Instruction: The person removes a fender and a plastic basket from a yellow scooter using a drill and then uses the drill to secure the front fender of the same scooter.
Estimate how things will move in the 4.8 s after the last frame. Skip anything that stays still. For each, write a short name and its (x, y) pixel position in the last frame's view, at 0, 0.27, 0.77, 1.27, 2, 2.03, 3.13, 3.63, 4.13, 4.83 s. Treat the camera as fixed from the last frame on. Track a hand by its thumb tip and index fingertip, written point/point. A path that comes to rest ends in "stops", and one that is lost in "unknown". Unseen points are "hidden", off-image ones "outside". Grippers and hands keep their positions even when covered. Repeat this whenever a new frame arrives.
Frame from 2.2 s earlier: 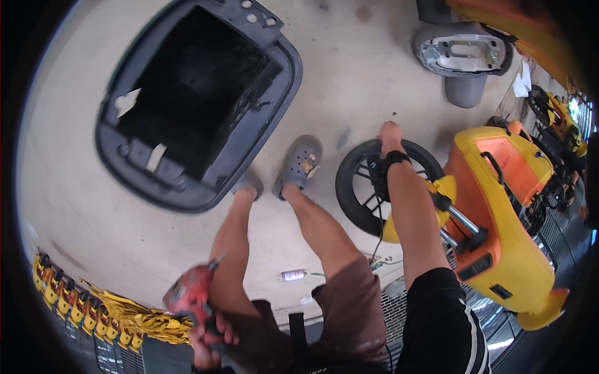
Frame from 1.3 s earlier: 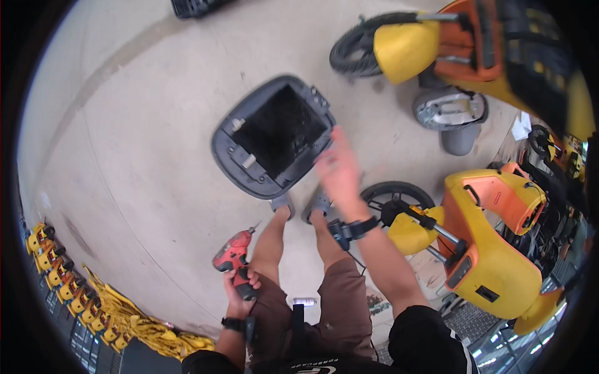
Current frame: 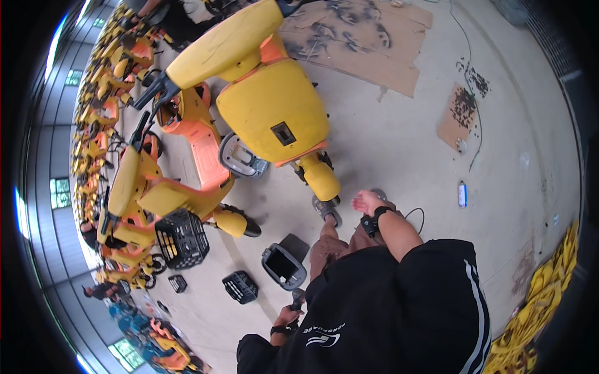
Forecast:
red cordless drill: (298, 299) (274, 279) (247, 274) (252, 280) (290, 289) (292, 293) (318, 286) (315, 299) (324, 299) (328, 303)
yellow front fender: (320, 178) (320, 178) (319, 180) (320, 179) (335, 178) (333, 180) (348, 156) (341, 174) stops
left hand: (305, 311)/(300, 311) (280, 292)/(276, 290) (253, 285)/(251, 284) (254, 293)/(252, 291) (298, 299)/(295, 298) (301, 301)/(298, 300) (326, 298)/(325, 298) (324, 305)/(323, 305) (332, 306)/(330, 305) (337, 311)/(336, 310)
right hand: (360, 193)/(357, 195) (349, 194)/(347, 196) (334, 190)/(330, 191) (333, 187)/(329, 188) (356, 182)/(348, 181) (354, 184)/(346, 182) (369, 164)/(361, 165) (364, 184)/(369, 186) (323, 169)/(337, 154) (319, 164)/(335, 158)

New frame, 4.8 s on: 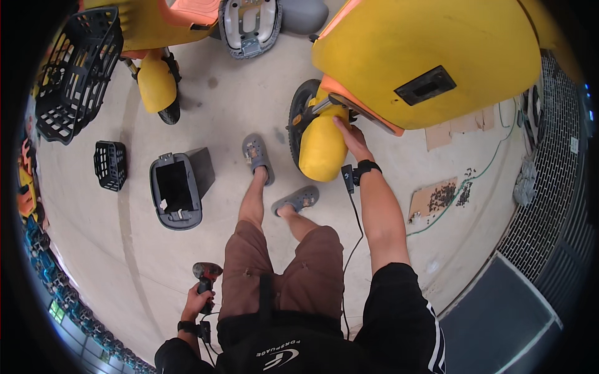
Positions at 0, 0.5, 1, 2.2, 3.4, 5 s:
red cordless drill: (206, 276) (203, 281) (202, 272) (193, 271) (177, 314) (89, 223)
yellow front fender: (323, 143) (317, 150) (316, 145) (367, 192) stops
left hand: (214, 294)/(211, 290) (211, 296)/(208, 293) (210, 292)/(206, 287) (200, 289)/(197, 285) (184, 321)/(190, 322) (95, 247)/(93, 230)
right hand: (335, 120)/(345, 128) (341, 118)/(339, 133) (357, 135)/(343, 135) (349, 262)/(344, 259) (219, 231)/(217, 223) (115, 247)/(128, 240)

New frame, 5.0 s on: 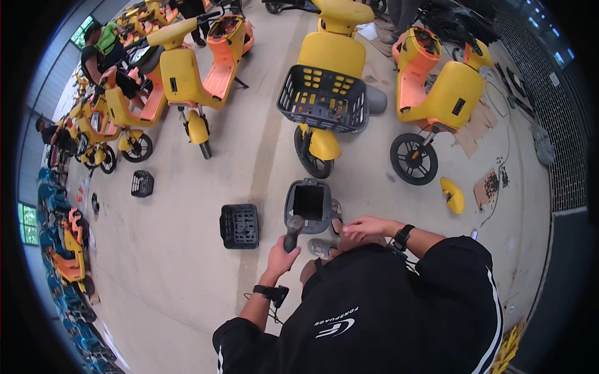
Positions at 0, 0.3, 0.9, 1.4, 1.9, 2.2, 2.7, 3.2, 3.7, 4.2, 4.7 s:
red cordless drill: (294, 230) (373, 177) (381, 169) (348, 166) (355, 170) (411, 136) (365, 74) (366, 52) (379, 46) (375, 42) (375, 40)
left hand: (301, 251)/(290, 241) (360, 208)/(360, 186) (329, 120)/(324, 124) (320, 118)/(316, 127) (327, 126)/(326, 128) (341, 122)/(337, 125) (375, 65)/(368, 70) (374, 44)/(360, 51) (320, 41)/(316, 42) outside outside
right hand: (350, 227)/(349, 230) (361, 182)/(360, 186) (376, 174)/(374, 176) (342, 170)/(341, 172) (357, 175)/(360, 178) (408, 151)/(406, 131) (374, 88)/(373, 71) (367, 67)/(365, 60) (373, 53)/(366, 55) (373, 41)/(364, 46) (372, 41)/(365, 46)

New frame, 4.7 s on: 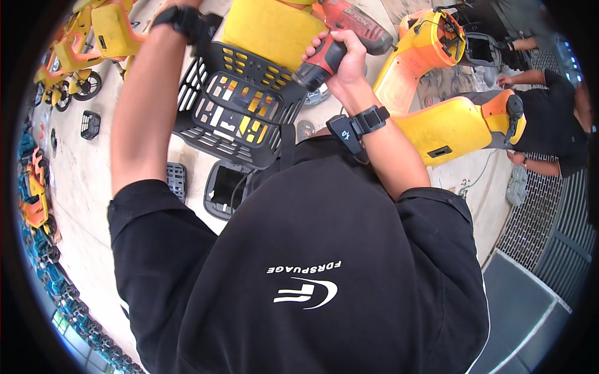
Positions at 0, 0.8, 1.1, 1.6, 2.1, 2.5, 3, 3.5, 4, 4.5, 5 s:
red cordless drill: (348, 33) (352, 66) (338, 93) (267, 113) (255, 106) (255, 105) (255, 99) (252, 99) (250, 103) (251, 106) (260, 124)
left hand: outside (272, 18)/(279, 19) (174, 138)/(178, 139) (228, 126)/(231, 124) (255, 102)/(253, 98) (256, 100)/(251, 97) (258, 91)/(252, 91) (256, 93)/(248, 92) (253, 95)/(251, 98) (251, 100)/(249, 99) (269, 68)/(270, 79)
right hand: (339, 33)/(325, 37) (343, 90)/(338, 77) (342, 118)/(341, 100) (281, 133)/(288, 109) (263, 136)/(273, 109) (260, 128)/(270, 109) (257, 124)/(270, 111) (251, 124)/(265, 113) (251, 130)/(265, 115) (254, 131)/(268, 113) (278, 145)/(282, 125)

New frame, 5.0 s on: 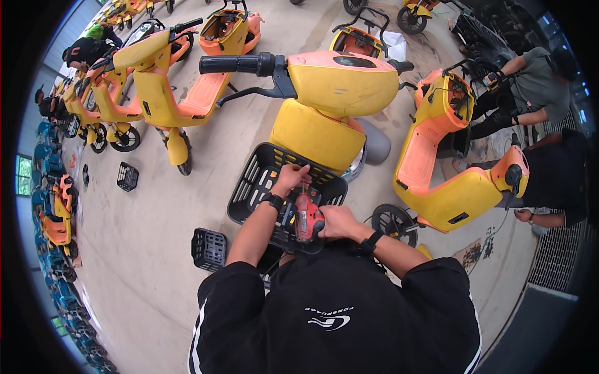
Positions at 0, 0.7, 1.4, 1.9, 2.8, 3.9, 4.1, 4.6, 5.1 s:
red cordless drill: (307, 216) (300, 208) (302, 210) (302, 214) (299, 209) (296, 202) stops
left hand: (310, 164)/(310, 173) (304, 184)/(305, 190) (307, 185)/(305, 188) (306, 191)/(302, 193) (304, 185)/(300, 188) (286, 188)/(290, 197) (297, 188)/(296, 199) (297, 186)/(292, 197) (299, 187)/(291, 197)
right hand: (323, 234)/(326, 216) (312, 224)/(317, 209) (309, 224)/(317, 211) (311, 229)/(318, 215) (306, 224)/(313, 210) (308, 222)/(313, 206) (306, 221)/(313, 205) (304, 218)/(310, 204) (302, 219)/(308, 204)

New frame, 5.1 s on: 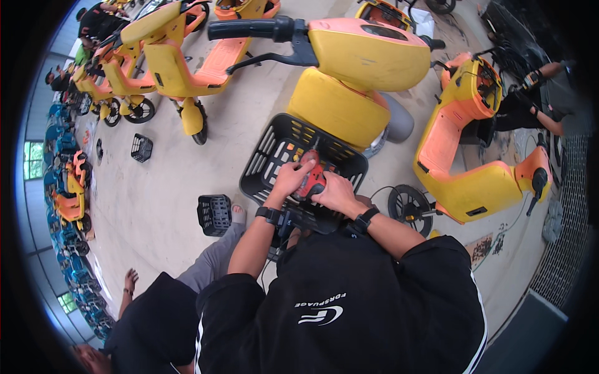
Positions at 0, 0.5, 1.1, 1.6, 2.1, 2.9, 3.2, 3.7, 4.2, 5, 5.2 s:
left hand: (317, 163)/(308, 172) (317, 160)/(304, 168) (321, 159)/(308, 165) (317, 162)/(306, 169) (317, 160)/(305, 168) (319, 160)/(305, 166) (318, 160)/(305, 166) (319, 161)/(304, 167) (318, 160)/(304, 164) (311, 141)/(306, 156) (321, 138)/(317, 149)

